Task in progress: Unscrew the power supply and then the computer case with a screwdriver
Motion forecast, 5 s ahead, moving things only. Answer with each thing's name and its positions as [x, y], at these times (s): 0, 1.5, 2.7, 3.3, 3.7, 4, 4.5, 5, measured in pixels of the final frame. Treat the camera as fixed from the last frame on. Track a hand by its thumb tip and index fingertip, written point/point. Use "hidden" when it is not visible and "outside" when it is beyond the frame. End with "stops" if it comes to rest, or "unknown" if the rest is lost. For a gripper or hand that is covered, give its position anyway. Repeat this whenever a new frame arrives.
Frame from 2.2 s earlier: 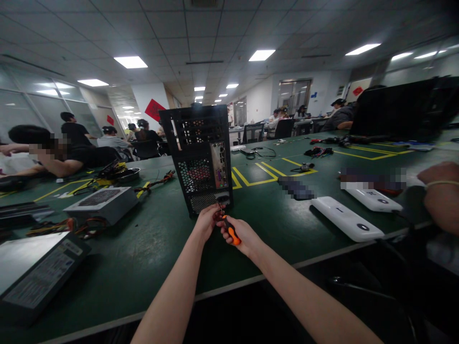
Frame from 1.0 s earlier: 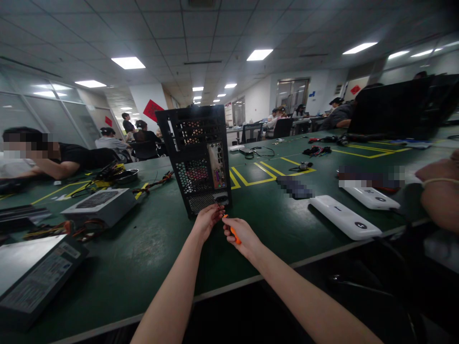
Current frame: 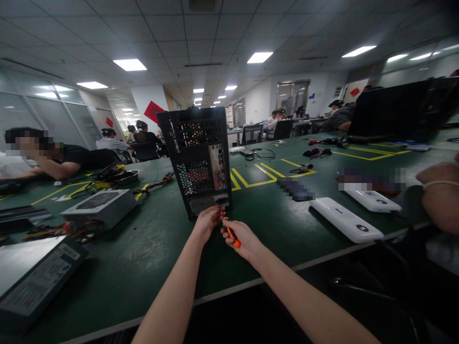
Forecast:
orange and black screwdriver: [229, 230] [227, 219] [224, 218] [224, 216] [221, 223] [222, 221] [226, 220] [226, 223]
right hand: [224, 219]/[224, 223] [227, 224]/[227, 217] [231, 229]/[226, 224] [231, 227]/[226, 222] [224, 235]/[214, 226] [225, 236]/[218, 231] [230, 230]/[224, 220] [228, 231]/[226, 225]

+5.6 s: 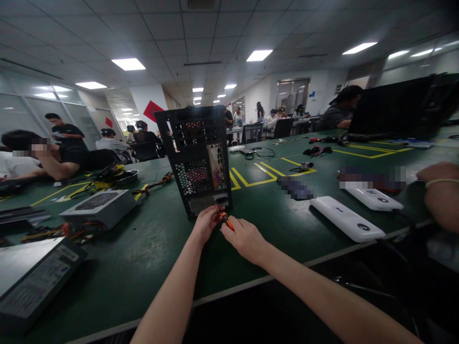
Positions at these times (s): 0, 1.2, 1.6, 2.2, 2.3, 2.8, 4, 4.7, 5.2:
orange and black screwdriver: [227, 221] [227, 218] [230, 216] [235, 215] [236, 214] [228, 227] [231, 227] [224, 217] [228, 219]
right hand: [228, 231]/[224, 229] [229, 227]/[226, 226] [232, 218]/[228, 215] [235, 219]/[235, 215] [235, 218]/[238, 217] [227, 219]/[223, 224] [228, 218]/[222, 226] [226, 226]/[223, 218] [225, 221]/[227, 217]

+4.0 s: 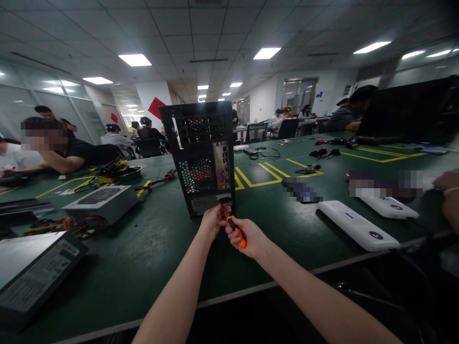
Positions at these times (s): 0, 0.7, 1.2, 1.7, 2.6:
orange and black screwdriver: [235, 228] [228, 218] [232, 220] [229, 230] [230, 229]
right hand: [232, 219]/[226, 227] [230, 228]/[227, 218] [228, 222]/[231, 218] [227, 221]/[224, 222] [229, 217]/[222, 222]

